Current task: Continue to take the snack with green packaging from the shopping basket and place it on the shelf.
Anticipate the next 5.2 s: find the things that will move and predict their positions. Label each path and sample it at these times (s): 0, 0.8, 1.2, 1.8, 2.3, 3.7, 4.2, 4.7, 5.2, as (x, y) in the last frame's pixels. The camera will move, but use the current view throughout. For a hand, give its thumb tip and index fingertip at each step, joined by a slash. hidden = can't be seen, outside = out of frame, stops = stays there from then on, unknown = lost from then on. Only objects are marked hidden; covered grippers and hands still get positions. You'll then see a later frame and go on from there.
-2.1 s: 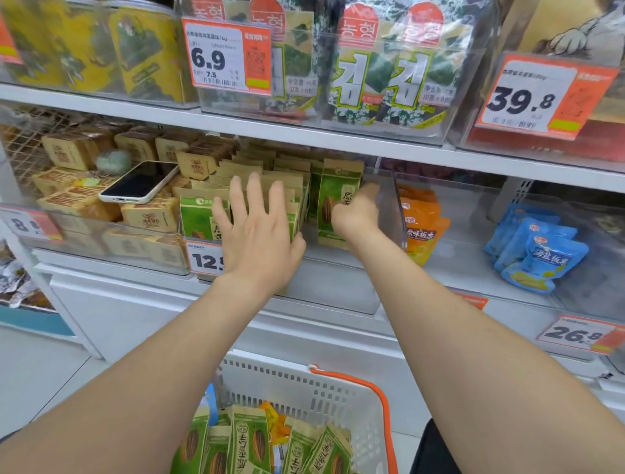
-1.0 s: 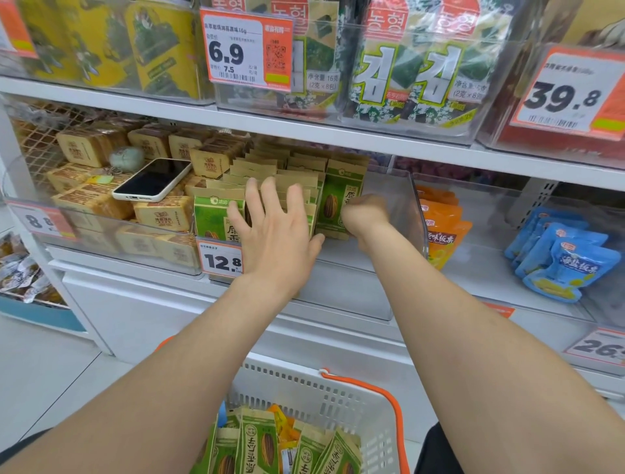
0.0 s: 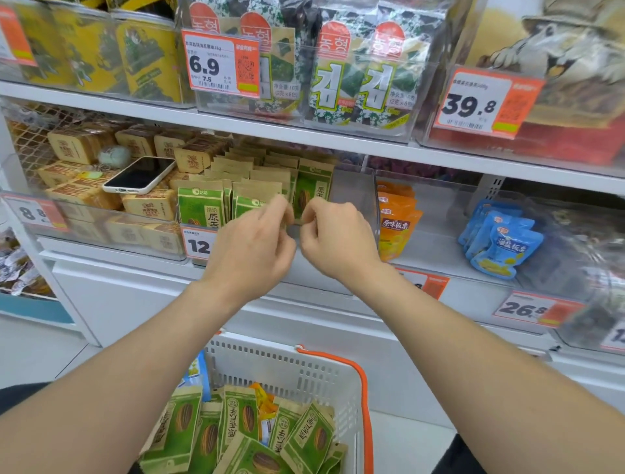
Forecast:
green sunflower seed packet: (309, 437) (309, 442) (309, 446) (303, 460) (303, 342) (318, 200) (312, 201) stops
left hand: (281, 235)/(287, 224) (277, 425)/(276, 420) (265, 423)/(271, 422) (258, 416)/(271, 412) (279, 303)/(261, 316) (285, 225)/(268, 181) (286, 225)/(270, 186) (287, 228)/(279, 182) (273, 304)/(270, 300)
right hand: (312, 224)/(307, 224) outside outside (315, 451)/(299, 437) (318, 326)/(314, 301) (326, 204)/(348, 183) (323, 207)/(346, 191) (311, 201)/(312, 203) (304, 339)/(311, 341)

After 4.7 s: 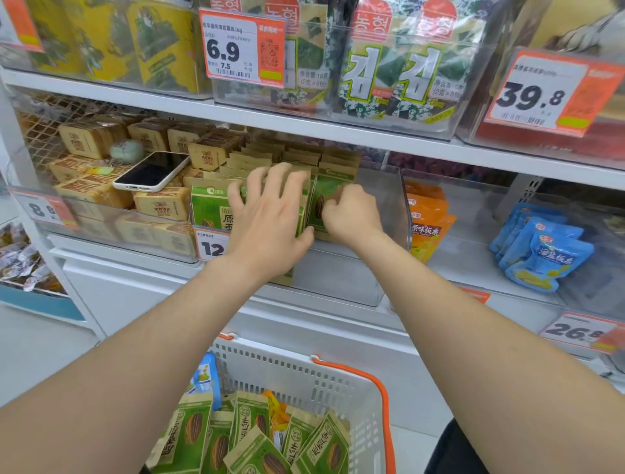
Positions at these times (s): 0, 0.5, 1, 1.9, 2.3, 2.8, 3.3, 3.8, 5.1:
green sunflower seed packet: (325, 447) (325, 447) (320, 463) (311, 434) (307, 338) (318, 257) (351, 198) (328, 203) (331, 287)
left hand: (308, 232)/(301, 181) (292, 315)/(288, 310) (279, 387)/(265, 380) (263, 363)/(276, 358) (278, 256)/(272, 289) (290, 194)/(286, 241) (305, 230)/(287, 175) (304, 231)/(288, 182) (268, 371)/(264, 350)
right hand: (333, 201)/(334, 204) (325, 354)/(332, 356) (325, 454)/(292, 437) (302, 413)/(295, 402) (318, 296)/(314, 281) (315, 210)/(318, 234) (354, 191)/(377, 185) (334, 212)/(363, 191) (316, 359)/(309, 369)

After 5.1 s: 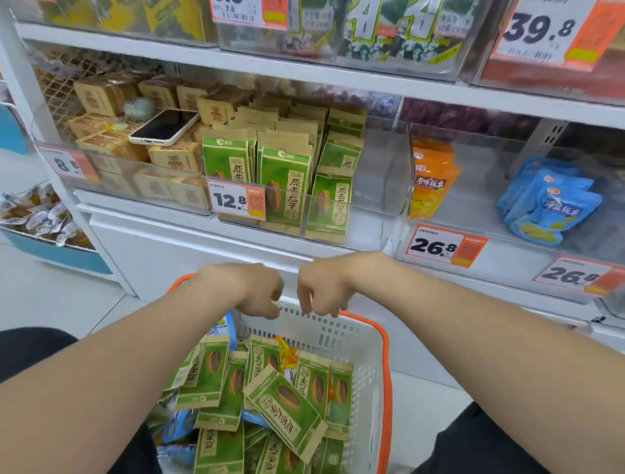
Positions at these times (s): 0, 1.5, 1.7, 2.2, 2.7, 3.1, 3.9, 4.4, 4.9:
green sunflower seed packet: (285, 411) (281, 318) (282, 280) (307, 215) (344, 174) (350, 168) (335, 177) (336, 165) (334, 164)
left hand: (277, 312)/(273, 296) (297, 296)/(281, 295) (301, 246)/(284, 272) (301, 179)/(294, 216) (298, 167)/(308, 165) (300, 209)/(303, 179) (307, 207)/(308, 189) (303, 204)/(304, 190) (301, 203)/(299, 185)
right hand: (321, 301)/(314, 311) (290, 343)/(284, 293) (297, 302)/(289, 225) (296, 237)/(330, 160) (335, 142)/(351, 166) (341, 166)/(359, 163) (320, 200)/(339, 185) (308, 183)/(360, 158) (318, 177)/(330, 170)

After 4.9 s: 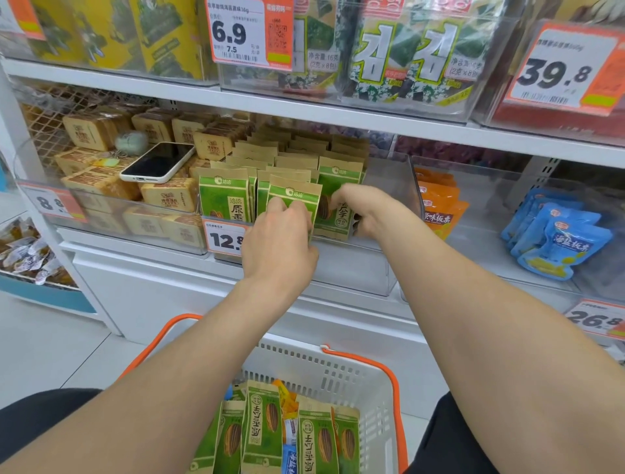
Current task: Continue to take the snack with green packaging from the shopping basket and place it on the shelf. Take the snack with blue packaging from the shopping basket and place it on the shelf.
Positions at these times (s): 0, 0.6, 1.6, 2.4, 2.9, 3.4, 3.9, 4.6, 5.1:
blue snack pouch: (289, 459) (289, 459) (267, 473) (276, 421) (329, 256) (440, 209) (545, 230) (552, 239) (551, 238)
left hand: (306, 241)/(303, 222) (289, 296)/(280, 289) (250, 392)/(251, 392) (237, 412)/(264, 347) (344, 290)/(347, 273) (479, 250)/(452, 217) (487, 294)/(489, 275) (488, 291)/(483, 280) (485, 287)/(484, 275)
right hand: (322, 212)/(332, 202) (310, 228)/(316, 239) outside/(274, 426) (258, 445)/(261, 399) (339, 252)/(344, 209) (436, 210)/(446, 214) (530, 236)/(571, 244) (544, 259)/(568, 255) (540, 259)/(548, 261)

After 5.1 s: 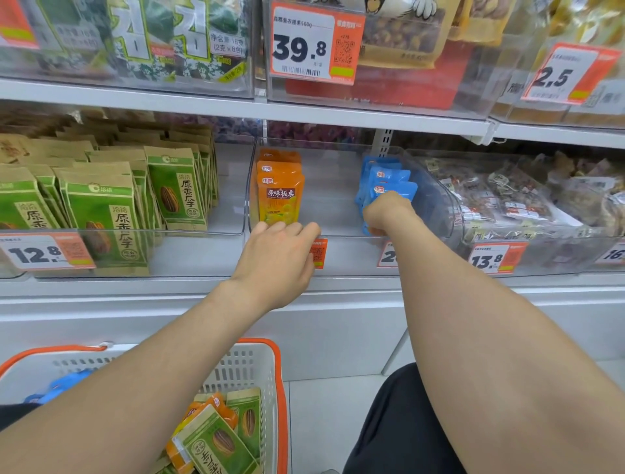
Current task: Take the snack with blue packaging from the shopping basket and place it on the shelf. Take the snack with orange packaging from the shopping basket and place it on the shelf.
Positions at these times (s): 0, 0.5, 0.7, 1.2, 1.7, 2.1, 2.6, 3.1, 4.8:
blue snack pouch: (392, 196) (405, 201) (408, 201) (404, 210) stops
orange snack pouch: (190, 430) (190, 430) (190, 430) (190, 430) (190, 430) (190, 430) (177, 441) (171, 437) (295, 193)
left hand: (311, 247)/(311, 236) (309, 248)/(314, 235) (302, 257)/(313, 230) (203, 313)/(186, 329) (128, 427)/(145, 420) (145, 434)/(163, 421) (138, 425)/(161, 416) (131, 432)/(160, 407) (257, 263)/(262, 234)
right hand: (369, 215)/(377, 216) (362, 220)/(366, 218) (364, 213)/(366, 211) (212, 282)/(227, 275) (188, 400)/(186, 408) (207, 444)/(208, 404) (193, 437)/(209, 419) (192, 410)/(198, 415) (314, 178)/(319, 166)

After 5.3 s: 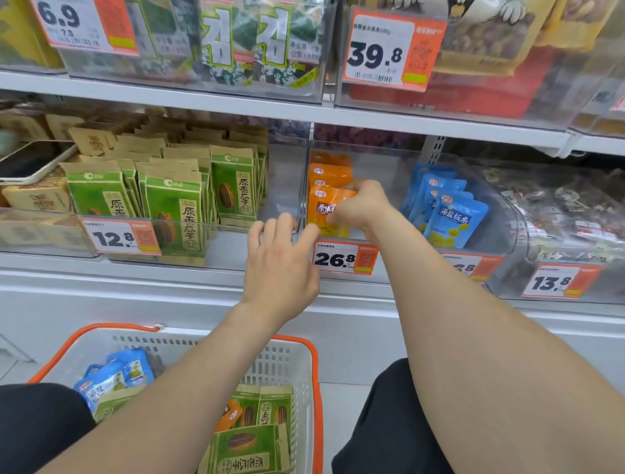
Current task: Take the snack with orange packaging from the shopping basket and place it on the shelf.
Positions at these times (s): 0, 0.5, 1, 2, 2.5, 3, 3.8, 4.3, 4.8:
orange snack pouch: (228, 416) (228, 416) (228, 416) (228, 416) (220, 413) (219, 399) (245, 399) (276, 344) (294, 269)
left hand: (303, 262)/(306, 241) (304, 263)/(307, 239) (308, 264)/(309, 238) (260, 329)/(268, 314) (193, 437)/(209, 427) (207, 439)/(241, 415) (247, 374)/(253, 375) (266, 304)/(268, 302) (275, 242)/(282, 255)
right hand: (321, 219)/(337, 197) (316, 221)/(345, 205) (304, 227)/(335, 211) (280, 264)/(281, 261) (238, 381)/(238, 380) (264, 383)/(257, 379) (273, 376)/(274, 375) (285, 337)/(298, 324) (306, 268)/(308, 241)

